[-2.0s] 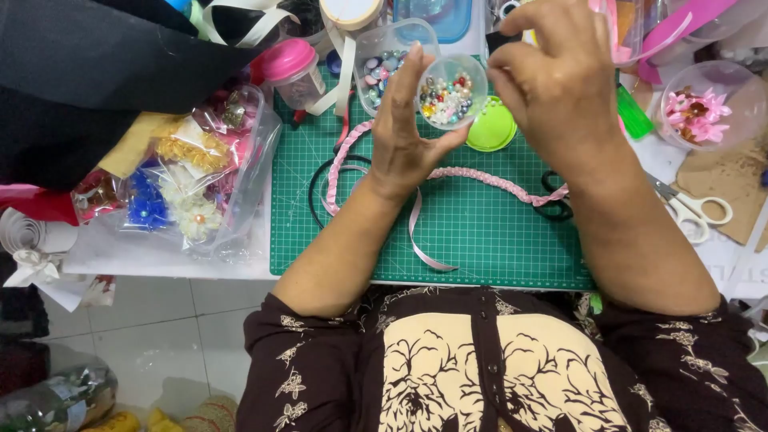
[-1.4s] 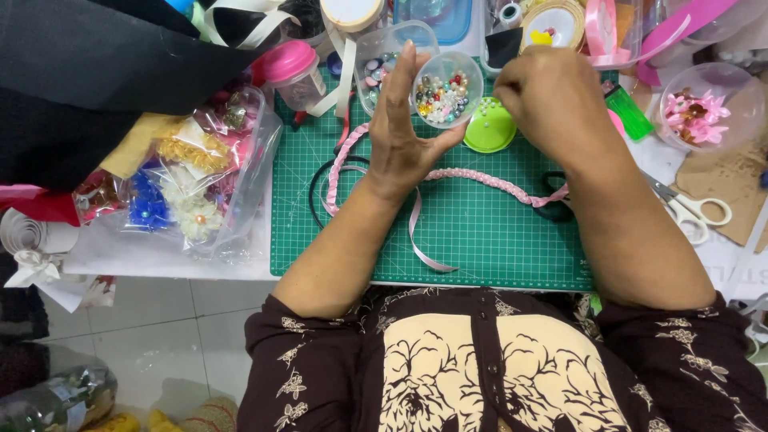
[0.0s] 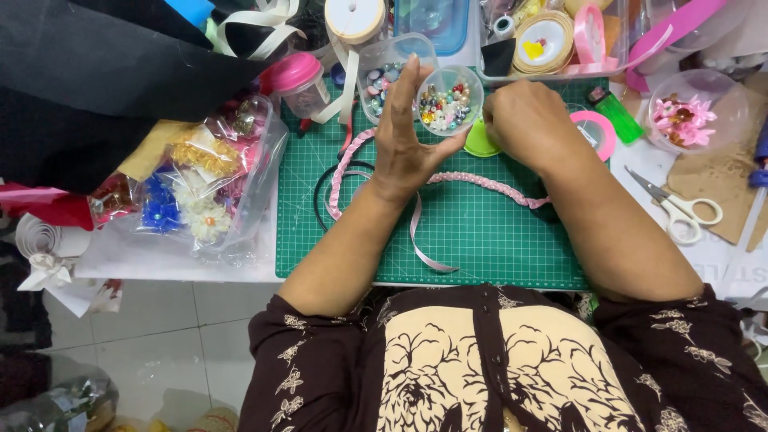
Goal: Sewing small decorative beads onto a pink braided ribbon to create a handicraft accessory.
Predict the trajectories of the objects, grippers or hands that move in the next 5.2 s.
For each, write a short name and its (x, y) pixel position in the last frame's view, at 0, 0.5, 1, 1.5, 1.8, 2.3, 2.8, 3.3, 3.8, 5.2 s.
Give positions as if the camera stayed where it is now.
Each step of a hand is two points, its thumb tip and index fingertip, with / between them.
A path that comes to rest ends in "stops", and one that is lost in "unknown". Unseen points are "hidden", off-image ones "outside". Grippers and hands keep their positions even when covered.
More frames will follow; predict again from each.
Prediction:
small round clear cup of mixed beads: (449, 101) (458, 105) (464, 119) (462, 116) (447, 103) (449, 101) (457, 105) (465, 118) (465, 123) (474, 115)
left hand: (471, 123)/(408, 71) (479, 124)/(426, 73) (491, 146)/(450, 89) (491, 143)/(446, 84) (467, 119)/(407, 67) (470, 120)/(406, 69) (477, 128)/(414, 75) (483, 139)/(436, 83) (490, 150)/(446, 87) (488, 145)/(459, 80)
right hand: (499, 119)/(495, 123) (472, 90)/(477, 84) (467, 104)/(468, 107) (465, 92)/(475, 102) (500, 78)/(513, 81) (476, 120)/(473, 101) (473, 80)/(472, 78) (473, 91)/(467, 93) (461, 94)/(475, 107) (514, 67)/(516, 62)

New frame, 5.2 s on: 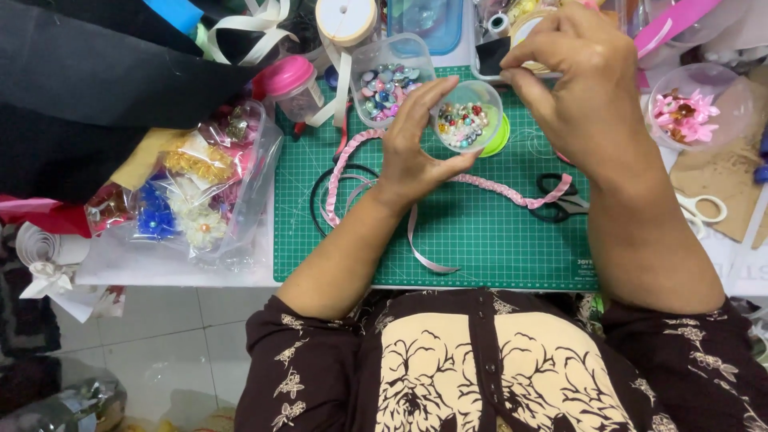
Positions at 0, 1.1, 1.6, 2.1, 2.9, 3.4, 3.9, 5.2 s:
small round clear cup of mixed beads: (467, 116) (453, 118) (430, 88) (432, 90) (456, 113) (458, 119) (459, 120) (443, 96)
left hand: (482, 146)/(451, 81) (479, 146)/(453, 85) (453, 116)/(403, 59) (455, 119)/(397, 63) (479, 141)/(419, 77) (482, 150)/(421, 80) (483, 151)/(425, 82) (462, 131)/(392, 58)
right hand: (505, 67)/(507, 62) (464, 98)/(464, 96) (492, 87)/(493, 89) (489, 120)/(489, 113) (459, 93)/(462, 96) (465, 99)/(457, 103) (451, 106)/(456, 114) (507, 130)/(510, 130)

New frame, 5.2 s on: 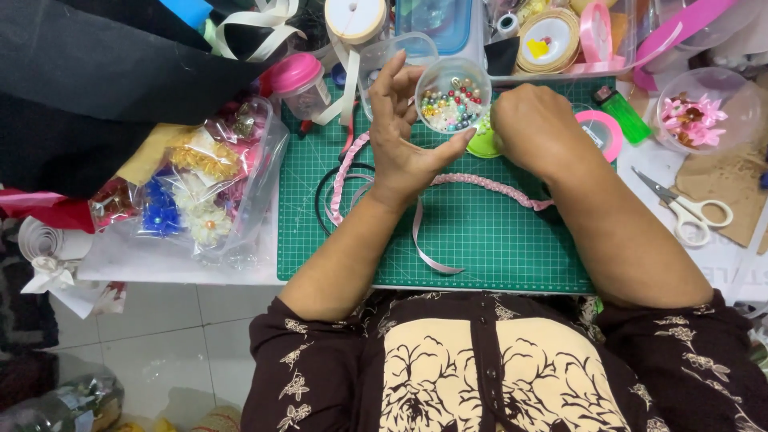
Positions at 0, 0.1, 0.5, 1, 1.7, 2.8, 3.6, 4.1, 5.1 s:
small round clear cup of mixed beads: (454, 96) (460, 101) (449, 126) (454, 139) (461, 149) (452, 142) (453, 151) (454, 146) (429, 118)
left hand: (471, 132)/(403, 57) (471, 140)/(411, 57) (417, 138)/(451, 83) (427, 95)/(473, 106) (444, 101)/(483, 120) (432, 96)/(472, 116) (448, 105)/(484, 113) (440, 98)/(477, 115) (395, 82)/(441, 92)
right hand: (513, 132)/(517, 131) (496, 105)/(500, 108) (479, 96)/(472, 86) (471, 98)/(473, 86) (461, 139)/(469, 136) (472, 128)/(476, 126) (446, 149)/(457, 152) (462, 141)/(467, 139) (502, 105)/(505, 110)

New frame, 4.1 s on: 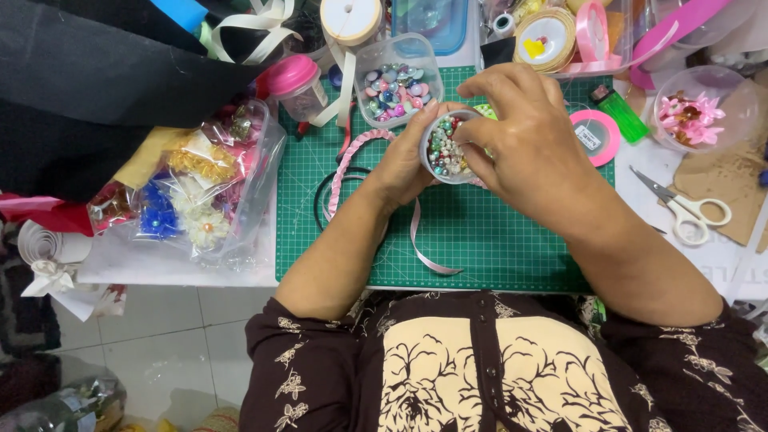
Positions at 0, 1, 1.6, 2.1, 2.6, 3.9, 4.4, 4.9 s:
small round clear cup of mixed beads: (452, 146) (427, 119) (435, 126) (447, 146) (449, 142) (439, 129) (447, 141) (443, 131)
left hand: (437, 98)/(475, 115) (392, 82)/(438, 92) (400, 84)/(450, 102) (430, 99)/(479, 108) (431, 99)/(473, 102) (413, 90)/(450, 102) (434, 100)/(470, 106) (422, 92)/(457, 105)
right hand: (460, 141)/(465, 139) (500, 104)/(503, 109) (487, 70)/(487, 66) (427, 132)/(439, 139) (435, 130)/(443, 133) (475, 95)/(473, 101) (446, 140)/(450, 141) (456, 115)/(455, 116)

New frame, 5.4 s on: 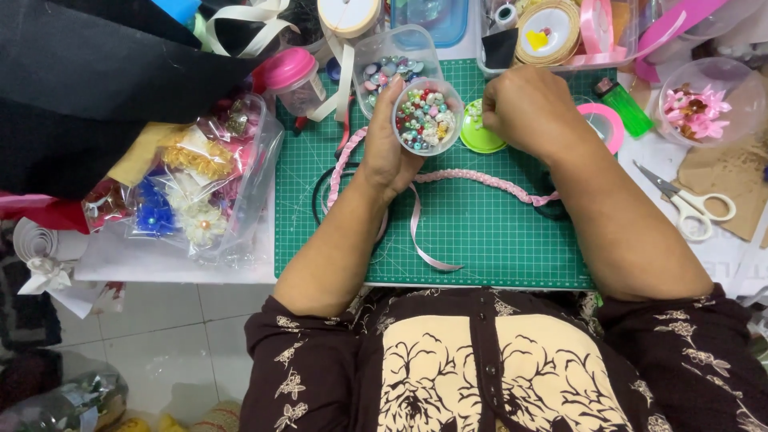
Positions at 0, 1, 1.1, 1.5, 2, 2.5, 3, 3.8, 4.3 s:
small round clear cup of mixed beads: (427, 116) (451, 133) (451, 133) (436, 117) (434, 120) (444, 122) (450, 131) (448, 128) (444, 122)
left hand: (398, 79)/(440, 87) (436, 91)/(468, 105) (437, 92)/(471, 101) (406, 83)/(446, 90) (406, 83)/(442, 87) (415, 86)/(454, 90) (430, 92)/(468, 94) (427, 88)/(468, 90) (419, 82)/(457, 90)
right hand: (500, 113)/(493, 115) (444, 109)/(454, 121) (439, 111)/(456, 119) (474, 84)/(481, 87) (492, 112)/(490, 117) (493, 68)/(489, 69) (446, 102)/(460, 115) (453, 91)/(461, 108) (445, 104)/(452, 95)

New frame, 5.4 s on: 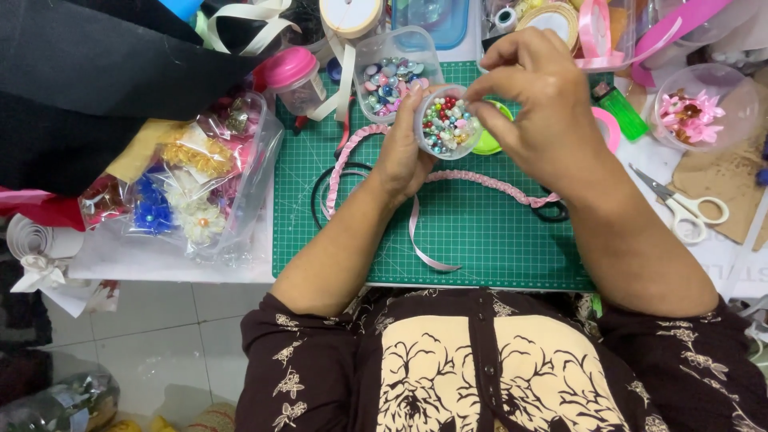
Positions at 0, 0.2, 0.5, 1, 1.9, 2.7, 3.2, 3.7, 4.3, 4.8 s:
small round clear cup of mixed beads: (448, 122) (450, 129) (450, 133) (449, 135) (428, 119) (433, 121) (449, 128) (455, 130) (453, 132) (440, 116)
left hand: (419, 86)/(460, 91) (426, 89)/(465, 94) (431, 93)/(473, 94) (433, 93)/(471, 94) (400, 81)/(454, 90) (403, 81)/(456, 90) (422, 82)/(472, 99) (427, 90)/(473, 92) (436, 94)/(478, 95) (415, 97)/(458, 97)
right hand: (465, 97)/(469, 95) (451, 108)/(452, 115) (440, 92)/(456, 113) (427, 98)/(448, 118) (515, 123)/(508, 126) (524, 126)/(523, 130) (484, 78)/(486, 77) (460, 105)/(456, 107) (445, 104)/(457, 114) (517, 110)/(506, 108)

